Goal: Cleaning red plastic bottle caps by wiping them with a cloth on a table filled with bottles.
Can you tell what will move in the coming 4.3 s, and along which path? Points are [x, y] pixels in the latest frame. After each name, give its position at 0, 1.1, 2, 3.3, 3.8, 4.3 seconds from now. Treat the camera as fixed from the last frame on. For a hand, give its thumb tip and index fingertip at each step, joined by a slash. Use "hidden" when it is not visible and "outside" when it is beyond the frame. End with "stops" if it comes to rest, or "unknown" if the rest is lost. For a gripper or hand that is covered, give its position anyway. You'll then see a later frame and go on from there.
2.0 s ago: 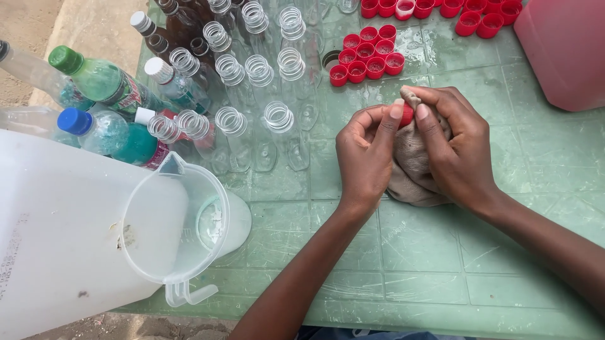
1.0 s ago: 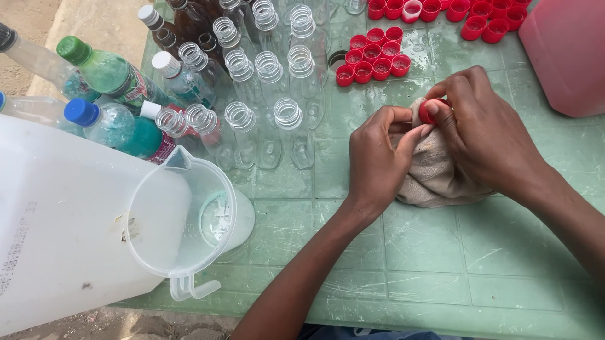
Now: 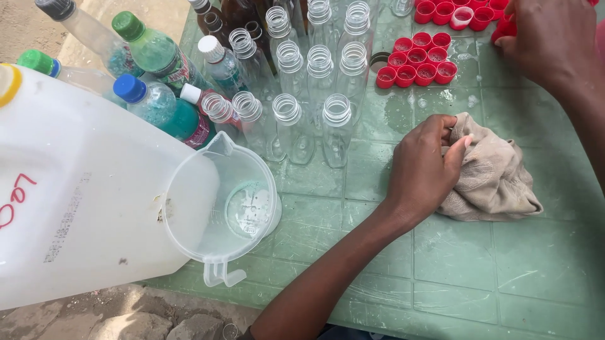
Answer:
beige cloth: [487, 175] [480, 186] [495, 165] [493, 187] [495, 184] [490, 185]
red bottle cap: [504, 28] [517, 37] stops
red bottle cap: [445, 73] [451, 114] [434, 104] [451, 118] [483, 102] [458, 112]
left hand: [467, 140]/[456, 125] [446, 105]/[450, 110] [455, 107]/[445, 104] [465, 116]/[467, 109] [485, 111]/[494, 80] [482, 114]/[480, 83]
right hand: [500, 39]/[513, 20] [457, 129]/[458, 118] [527, 101]/[522, 109] [489, 144]/[455, 119] [491, 122]/[481, 109] [476, 135]/[458, 116]

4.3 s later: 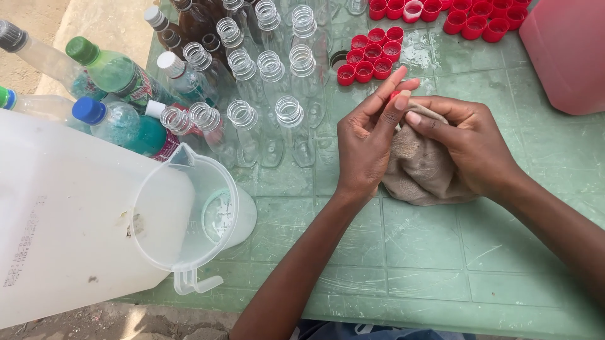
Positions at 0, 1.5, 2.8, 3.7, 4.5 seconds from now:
beige cloth: [423, 162] [422, 158] [437, 153] [433, 169] [437, 159]
red bottle cap: [397, 98] [407, 83] [420, 112] [423, 108] [462, 10]
left hand: [403, 97]/[405, 68] [406, 92]/[413, 65] [418, 116]/[419, 91] [419, 121]/[417, 99] [423, 130]/[411, 119]
right hand: [411, 117]/[395, 102] [419, 112]/[403, 95] [428, 100]/[438, 101] [417, 107]/[422, 130] [450, 28]/[454, 18]

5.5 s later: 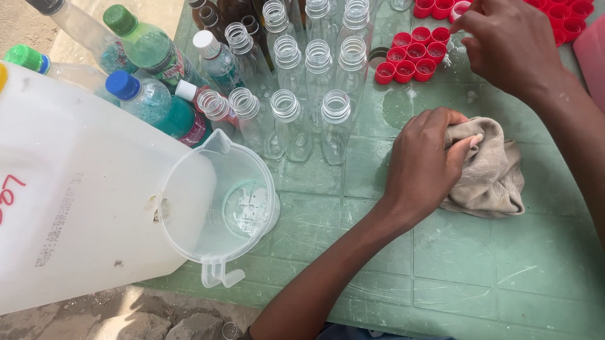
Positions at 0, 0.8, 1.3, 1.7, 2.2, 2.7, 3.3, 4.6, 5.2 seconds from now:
beige cloth: [485, 170] [473, 165] [481, 173] [494, 154] [481, 162] [472, 171] [481, 165] [468, 178] [480, 176]
red bottle cap: [436, 51] [479, 80] [448, 111] [437, 105] [452, 105] [458, 97] [470, 103] [466, 106] [483, 101]
left hand: [473, 137]/[461, 128] [435, 112]/[424, 98] [450, 101]/[453, 105] [431, 92]/[446, 99] [441, 96]/[441, 100] [437, 89]/[450, 91] [473, 107]/[459, 87] [458, 101]/[451, 86] [455, 90]/[473, 109]
right hand: [472, 40]/[460, 28] [497, 87]/[477, 93] [477, 122]/[473, 107] [508, 84]/[496, 86] [481, 104]/[487, 68] [487, 114]/[469, 106] [487, 93]/[479, 87] [447, 124]/[451, 110] [483, 106]/[475, 107]

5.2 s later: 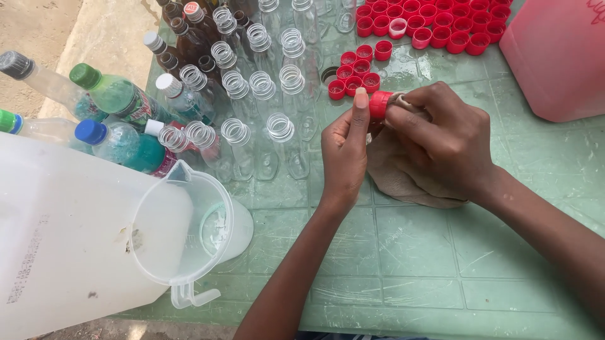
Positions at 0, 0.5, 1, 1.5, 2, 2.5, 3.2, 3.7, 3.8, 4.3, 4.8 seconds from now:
beige cloth: [402, 170] [410, 161] [408, 160] [418, 164] [420, 160] [420, 159] [415, 164] [410, 162] [411, 163] [413, 169] [422, 153]
red bottle cap: [380, 105] [389, 103] [387, 101] [399, 103] [468, 55] [477, 59] [485, 59] stops
red bottle cap: [383, 50] [383, 50] [383, 50] [383, 50] [383, 50] [383, 50] [383, 50] [383, 50] [377, 56] [398, 108] [419, 87]
left hand: [366, 97]/[391, 111] [387, 109]/[391, 88] [386, 108]/[382, 92] [405, 118]/[384, 72] [394, 128]/[393, 116] [394, 129]/[391, 116] [390, 124]/[389, 124] [375, 120]/[368, 125] [369, 125]/[365, 123] [375, 112]/[387, 97] [377, 111]/[393, 101]
right hand: [395, 108]/[390, 110] [400, 103]/[391, 109] [398, 100]/[389, 109] [403, 87]/[390, 116] [459, 58]/[455, 45] [470, 71]/[484, 67] [393, 61]/[393, 36] [393, 62]/[390, 44] [383, 67]/[383, 54] [396, 112]/[400, 111] [414, 91]/[420, 89]

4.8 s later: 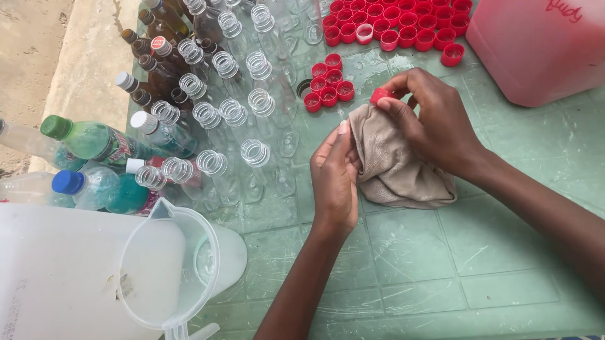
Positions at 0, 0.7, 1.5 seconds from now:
beige cloth: [395, 161] [389, 174] [414, 174]
red bottle cap: [382, 97] [369, 124] [387, 109]
left hand: [345, 125]/[361, 112] [342, 122]/[365, 120] [389, 136]/[394, 119]
right hand: [379, 100]/[384, 98] [361, 133]/[361, 111] [390, 89]/[381, 99]

